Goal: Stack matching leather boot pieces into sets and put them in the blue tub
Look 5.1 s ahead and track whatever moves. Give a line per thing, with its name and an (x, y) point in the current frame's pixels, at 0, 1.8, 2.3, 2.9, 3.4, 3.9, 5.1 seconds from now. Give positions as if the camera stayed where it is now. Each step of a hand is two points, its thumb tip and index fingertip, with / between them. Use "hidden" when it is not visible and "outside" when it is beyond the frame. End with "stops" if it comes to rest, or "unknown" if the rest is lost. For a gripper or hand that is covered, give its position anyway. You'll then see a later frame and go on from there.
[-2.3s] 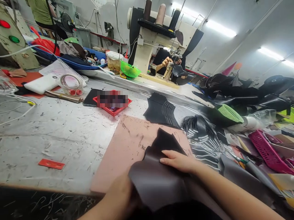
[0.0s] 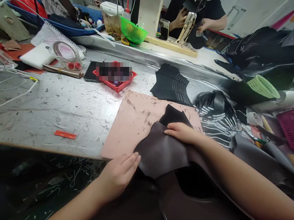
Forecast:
brown and black leather boot upper: (170, 150) (182, 150) (171, 122) (171, 118) (171, 124) (172, 130) (172, 120)
left hand: (133, 165)/(140, 158) (165, 140)/(167, 126) (176, 72)/(171, 69) (179, 151)/(178, 153) (171, 174)/(173, 163) (169, 163)/(171, 157) (170, 140)/(169, 140)
right hand: (164, 131)/(172, 135) (224, 159)/(212, 161) (199, 124)/(185, 130) (196, 117)/(183, 128) (186, 100)/(182, 103) (202, 156)/(193, 142) (184, 137)/(192, 141)

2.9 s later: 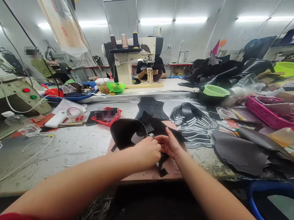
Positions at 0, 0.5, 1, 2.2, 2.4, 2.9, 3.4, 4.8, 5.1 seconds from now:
brown and black leather boot upper: (145, 134) (148, 138) (150, 142) (151, 136) (151, 136) (151, 135) (151, 130) stops
left hand: (154, 157)/(154, 158) (158, 181)/(159, 171) (157, 173)/(159, 168) (153, 151)/(153, 152) (152, 152)/(154, 153) (152, 152)/(155, 154) (161, 153)/(163, 155) (166, 145)/(167, 137) (165, 143)/(167, 139)
right hand: (165, 128)/(157, 139) (152, 119)/(154, 122) (166, 154)/(162, 146) (166, 147)/(172, 148) (166, 148)/(172, 149) (167, 149)/(173, 149) (166, 137)/(171, 137) (169, 131)/(168, 129) (170, 128)/(167, 125)

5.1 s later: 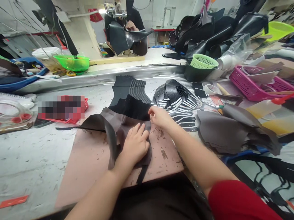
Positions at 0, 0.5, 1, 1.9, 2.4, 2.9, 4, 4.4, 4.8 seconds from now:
brown and black leather boot upper: (124, 125) (124, 129) (125, 132) (117, 163) (125, 155) (126, 162) (126, 163) (125, 163) (123, 168)
left hand: (144, 140)/(147, 134) (141, 138)/(141, 130) (158, 169)/(152, 144) (87, 161)/(104, 154) (116, 193)/(126, 166) (118, 199)/(127, 173) (119, 196)/(127, 168) (121, 187)/(124, 167) (123, 191)/(123, 165)
right hand: (150, 119)/(146, 116) (141, 132)/(134, 127) (138, 135)/(135, 126) (145, 180)/(135, 163) (134, 190)/(128, 158) (140, 199)/(129, 174) (143, 175)/(129, 166) (138, 171)/(128, 166) (136, 176)/(123, 166)

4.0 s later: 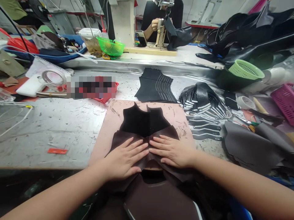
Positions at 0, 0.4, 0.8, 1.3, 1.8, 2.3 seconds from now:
brown and black leather boot upper: (148, 147) (147, 146) (145, 150) (146, 154) (146, 154) (149, 148)
left hand: (141, 171)/(149, 151) (143, 164)/(145, 149) (144, 168)/(145, 147) (144, 161)/(146, 149) (137, 161)/(140, 147) (145, 160)/(148, 143)
right hand: (161, 161)/(150, 150) (159, 156)/(149, 149) (156, 160)/(145, 148) (157, 159)/(147, 149) (158, 158)/(150, 143) (156, 166)/(148, 150)

